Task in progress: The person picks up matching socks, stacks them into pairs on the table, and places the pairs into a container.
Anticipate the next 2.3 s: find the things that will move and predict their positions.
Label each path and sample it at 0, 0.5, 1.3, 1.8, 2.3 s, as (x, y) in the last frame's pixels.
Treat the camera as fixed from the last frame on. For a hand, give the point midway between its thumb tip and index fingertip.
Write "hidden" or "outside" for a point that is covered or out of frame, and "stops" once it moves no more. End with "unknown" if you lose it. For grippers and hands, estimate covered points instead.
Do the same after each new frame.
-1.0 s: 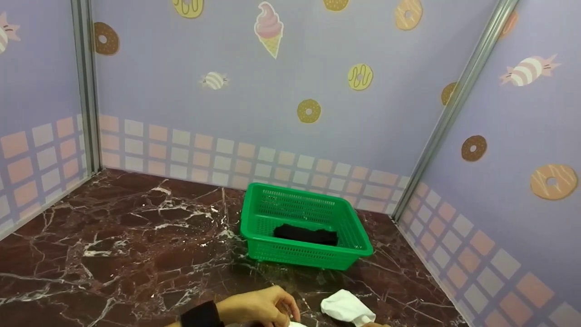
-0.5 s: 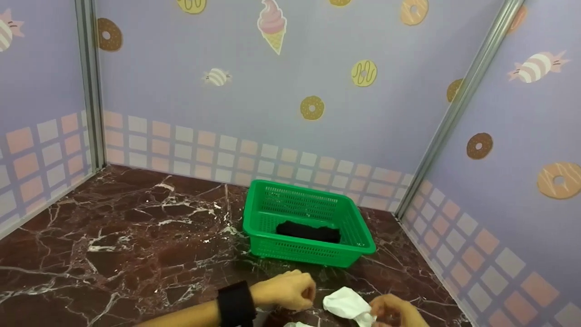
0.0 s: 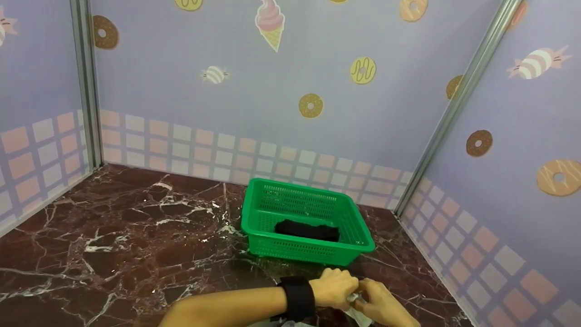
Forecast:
white sock: (357, 309) (360, 281) (344, 289) (345, 282) hidden
left hand: (345, 296) (336, 250) (312, 263) (318, 247) unknown
right hand: (345, 294) (367, 287) (373, 287) (372, 279) unknown

